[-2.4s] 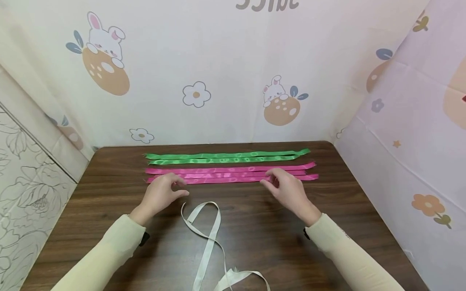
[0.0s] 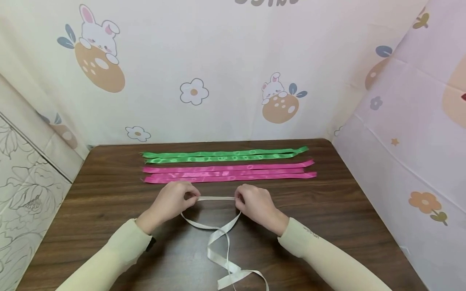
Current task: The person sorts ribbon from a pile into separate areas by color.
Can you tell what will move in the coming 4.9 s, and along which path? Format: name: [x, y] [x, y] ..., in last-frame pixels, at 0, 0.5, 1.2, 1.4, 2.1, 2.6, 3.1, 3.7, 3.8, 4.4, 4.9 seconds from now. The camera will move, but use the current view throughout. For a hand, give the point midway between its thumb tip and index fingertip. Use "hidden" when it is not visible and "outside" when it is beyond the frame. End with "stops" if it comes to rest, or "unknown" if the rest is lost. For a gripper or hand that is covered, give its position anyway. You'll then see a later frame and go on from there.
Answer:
white satin ribbon: [234, 221] [246, 201] [238, 195] [235, 191] [234, 180] [235, 178] [239, 178] [240, 183] [239, 185] [233, 200] [232, 192]
left hand: [204, 199] [196, 194] [187, 192] [185, 190] [177, 182] [178, 181] [186, 179] [187, 183] [187, 185] [176, 204] [174, 196]
right hand: [245, 200] [258, 204] [284, 200] [290, 196] [301, 180] [304, 177] [312, 177] [310, 184] [309, 185] [303, 198] [302, 191]

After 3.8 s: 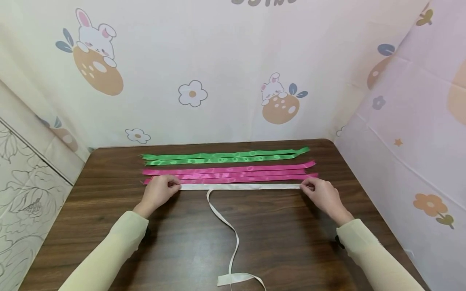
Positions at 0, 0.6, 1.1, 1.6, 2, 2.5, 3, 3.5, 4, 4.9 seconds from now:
white satin ribbon: [239, 187] [232, 202] [231, 194] stops
left hand: [186, 187] [175, 206] [173, 198] [172, 196] [170, 196] [167, 196] [166, 192] [184, 196] [204, 216] [207, 224]
right hand: [310, 187] [304, 200] [303, 193] [303, 190] [305, 190] [306, 188] [312, 184] [307, 186] [277, 205] [244, 238]

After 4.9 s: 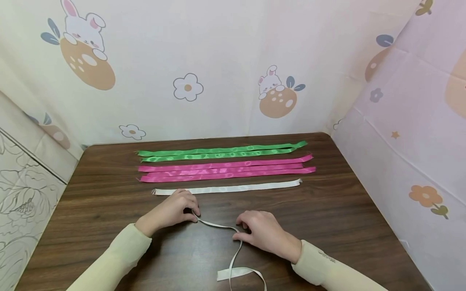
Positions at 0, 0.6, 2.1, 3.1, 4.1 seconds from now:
white satin ribbon: [234, 256] [246, 253] [232, 200] [227, 195] [226, 195]
left hand: [205, 221] [202, 216] [158, 205] [154, 203] [152, 201]
right hand: [242, 234] [251, 230] [291, 201] [311, 191] [312, 189]

